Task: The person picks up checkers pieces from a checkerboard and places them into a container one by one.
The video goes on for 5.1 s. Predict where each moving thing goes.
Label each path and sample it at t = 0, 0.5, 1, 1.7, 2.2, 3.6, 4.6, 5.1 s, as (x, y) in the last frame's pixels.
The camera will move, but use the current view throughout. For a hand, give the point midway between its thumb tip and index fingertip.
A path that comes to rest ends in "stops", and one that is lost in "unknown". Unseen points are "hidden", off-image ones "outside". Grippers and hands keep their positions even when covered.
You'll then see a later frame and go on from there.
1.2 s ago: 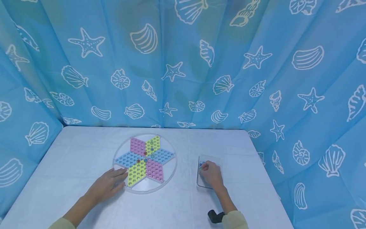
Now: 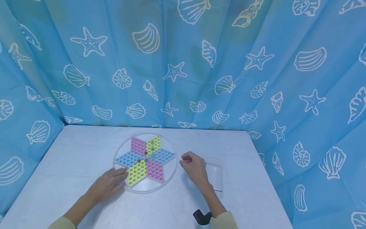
pale blue-green glass marble: (153, 156) (153, 156) (153, 156) (153, 156) (153, 156) (156, 155) (173, 149) (184, 152)
right hand: (183, 157) (167, 160) (161, 159) (159, 154) (158, 154) (160, 153) (177, 148) (188, 151)

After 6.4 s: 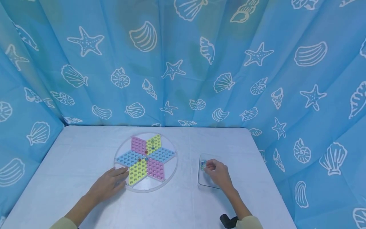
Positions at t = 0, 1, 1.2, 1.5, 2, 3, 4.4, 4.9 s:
right hand: (207, 164) (205, 171) (204, 170) (204, 170) (205, 170) (206, 167) (178, 162) (166, 166)

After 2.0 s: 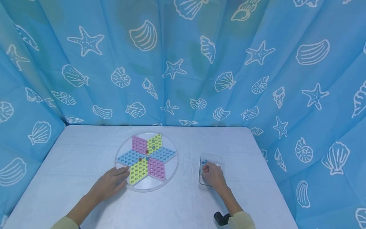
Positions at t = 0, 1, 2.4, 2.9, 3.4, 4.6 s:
right hand: (205, 169) (207, 166) (179, 162) (166, 166) (161, 165) (153, 158)

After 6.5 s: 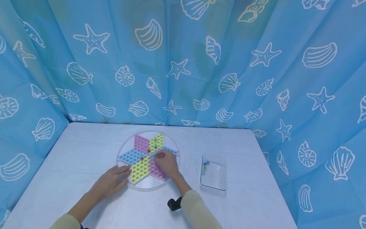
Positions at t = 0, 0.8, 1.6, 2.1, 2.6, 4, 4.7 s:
blue glass marble: (154, 155) (166, 152) (179, 151) (193, 155) (205, 160) (204, 175) (203, 174)
right hand: (159, 155) (170, 151) (182, 151) (195, 154) (207, 159) (206, 173) (206, 173)

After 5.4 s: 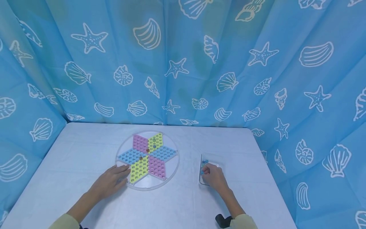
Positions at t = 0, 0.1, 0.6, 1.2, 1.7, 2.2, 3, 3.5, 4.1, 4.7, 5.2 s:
right hand: (205, 171) (205, 171) (205, 170) (205, 171) (205, 171) (206, 161) (178, 156) (166, 153) (161, 144) stops

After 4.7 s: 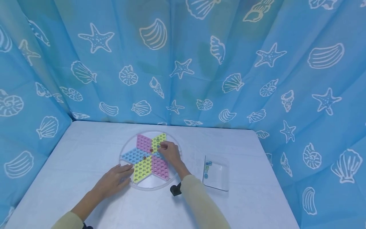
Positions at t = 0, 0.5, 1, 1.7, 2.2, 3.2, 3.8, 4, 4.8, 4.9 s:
clear bluish glass marble: (158, 146) (158, 146) (159, 146) (160, 144) (166, 139) (188, 145) (209, 157) (214, 162) (209, 175) (209, 175)
right hand: (163, 145) (162, 145) (163, 145) (164, 142) (169, 139) (191, 145) (211, 156) (215, 161) (212, 173) (211, 174)

